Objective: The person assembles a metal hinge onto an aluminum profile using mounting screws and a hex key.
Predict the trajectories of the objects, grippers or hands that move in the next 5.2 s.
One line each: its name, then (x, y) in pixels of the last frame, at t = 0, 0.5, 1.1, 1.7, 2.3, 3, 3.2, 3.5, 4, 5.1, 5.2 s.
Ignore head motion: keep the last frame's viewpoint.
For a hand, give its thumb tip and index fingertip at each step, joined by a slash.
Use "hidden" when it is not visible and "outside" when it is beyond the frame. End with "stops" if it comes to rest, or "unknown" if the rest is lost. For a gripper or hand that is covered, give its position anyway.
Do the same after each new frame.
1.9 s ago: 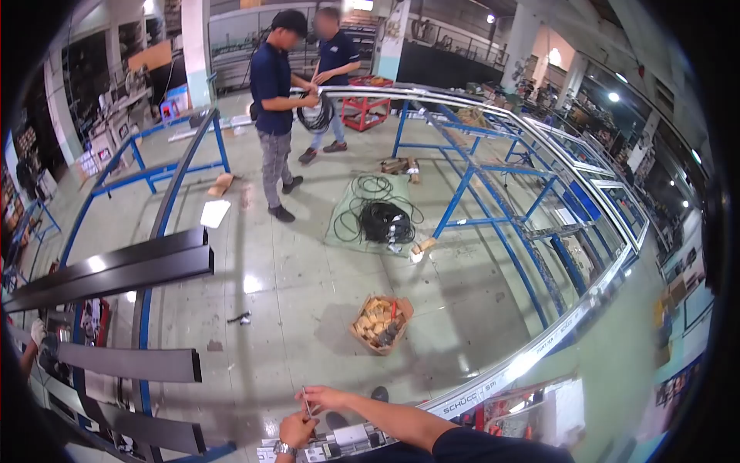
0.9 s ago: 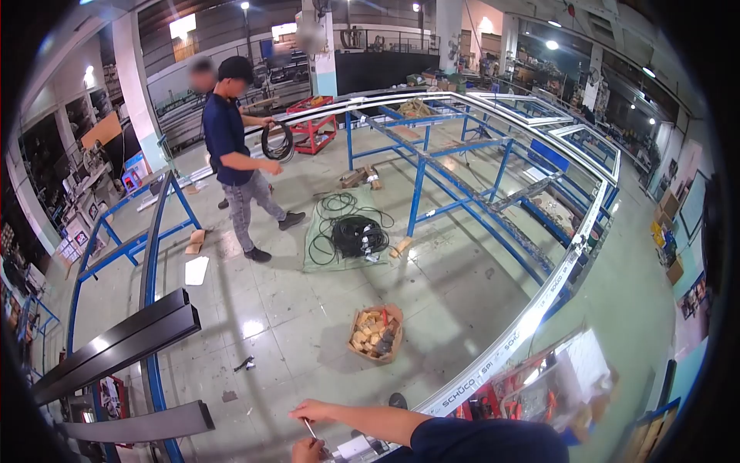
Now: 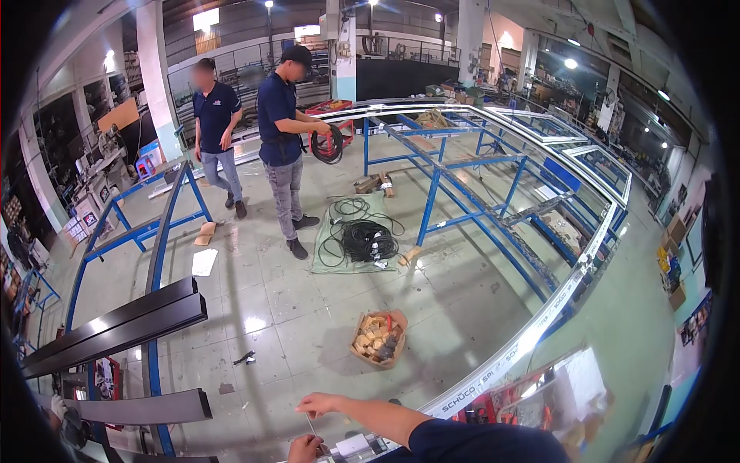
silver L-shaped hex key: (311, 427) (310, 431) (316, 419) (408, 398) (396, 427) (382, 420) (329, 430) (290, 432) hidden (300, 423) (302, 423)
left hand: (320, 439)/(322, 441) (315, 438)/(319, 441) (326, 419)/(321, 416) (419, 410)/(409, 401) (411, 434)/(406, 429) (398, 426)/(393, 423) (350, 432)/(348, 430) (306, 434)/(306, 432) stops
right hand: (296, 409)/(302, 414) (312, 407)/(312, 398) (533, 405)/(535, 401) (535, 413)/(534, 415) (534, 411)/(534, 410) (471, 389)/(459, 385) (391, 427)/(385, 425) (332, 445)/(332, 437) (320, 438)/(324, 436) (318, 450)/(323, 449) (318, 451)/(324, 450)

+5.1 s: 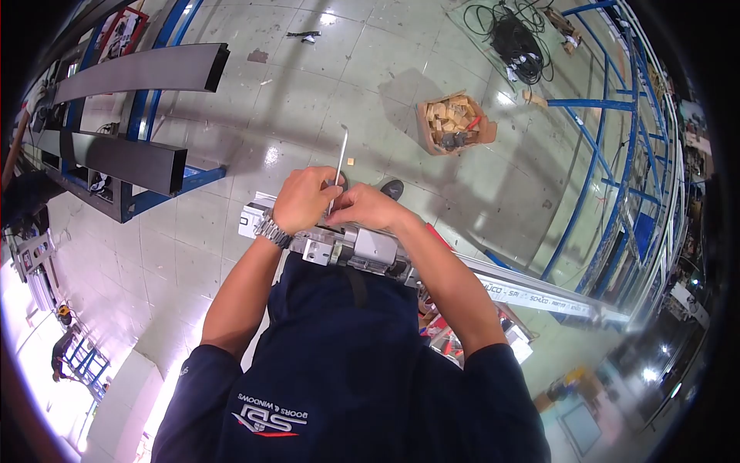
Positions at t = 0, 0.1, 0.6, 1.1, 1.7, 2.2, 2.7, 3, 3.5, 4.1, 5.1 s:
silver L-shaped hex key: (339, 171) (341, 172) (345, 175) (344, 175) (346, 175) (345, 178) (346, 172) (345, 180) (343, 182) (344, 179) (411, 141)
left hand: (336, 190)/(335, 181) (338, 191)/(337, 182) (338, 197)/(339, 196) (342, 201)/(337, 206) (341, 204)/(339, 210) (336, 204)/(337, 207) (340, 203)/(337, 209) (338, 204)/(336, 210) (343, 203)/(333, 206) (343, 198)/(333, 206) (425, 160)/(424, 159)
right hand: (330, 223)/(335, 221) (328, 223)/(334, 222) (346, 172)/(341, 176) (340, 173)/(345, 180) (339, 172)/(339, 178) (335, 175)/(341, 182) (338, 171)/(341, 178) (333, 174)/(343, 179) (338, 168)/(342, 179) (340, 167)/(344, 180) (420, 199)/(412, 167)

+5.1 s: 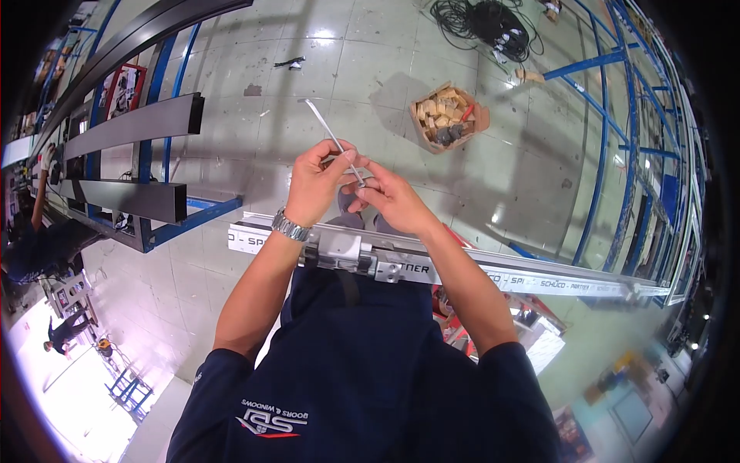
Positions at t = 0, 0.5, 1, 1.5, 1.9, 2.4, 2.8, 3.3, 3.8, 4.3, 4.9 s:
silver L-shaped hex key: (334, 139) (370, 149) (382, 150) (392, 194) (396, 192) (396, 189) (393, 192) (397, 181) (400, 183) (401, 183) hidden
small mounting screw: (362, 184) (397, 192) (401, 201) hidden hidden hidden hidden hidden hidden hidden hidden
left hand: (350, 152)/(355, 152) (384, 158)/(386, 156) (395, 167)/(397, 161) (390, 212)/(388, 204) (391, 216)/(395, 212) (397, 215)/(398, 204) (391, 220)/(388, 212) (391, 208)/(394, 211) (393, 205)/(397, 207) (396, 196)/(399, 199) (384, 202)/(388, 198)
right hand: (363, 191)/(353, 163) (397, 197)/(385, 174) (401, 200)/(388, 183) (383, 239)/(385, 238) (402, 198)/(395, 192) (396, 186)/(390, 188) (397, 179)/(395, 183) (396, 178)/(396, 181) (399, 175)/(399, 177) (403, 163)/(402, 165) (385, 159)/(397, 155)

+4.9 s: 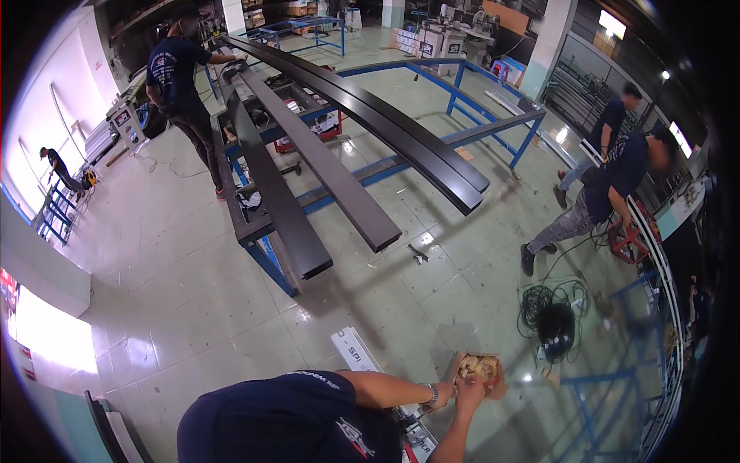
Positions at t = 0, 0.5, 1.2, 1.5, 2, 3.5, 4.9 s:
left hand: (442, 399)/(443, 398) (441, 401)/(438, 404) (444, 406)/(439, 410) (445, 408)/(438, 410) (428, 412)/(429, 413) (444, 409)/(440, 410) (441, 409)/(437, 411)

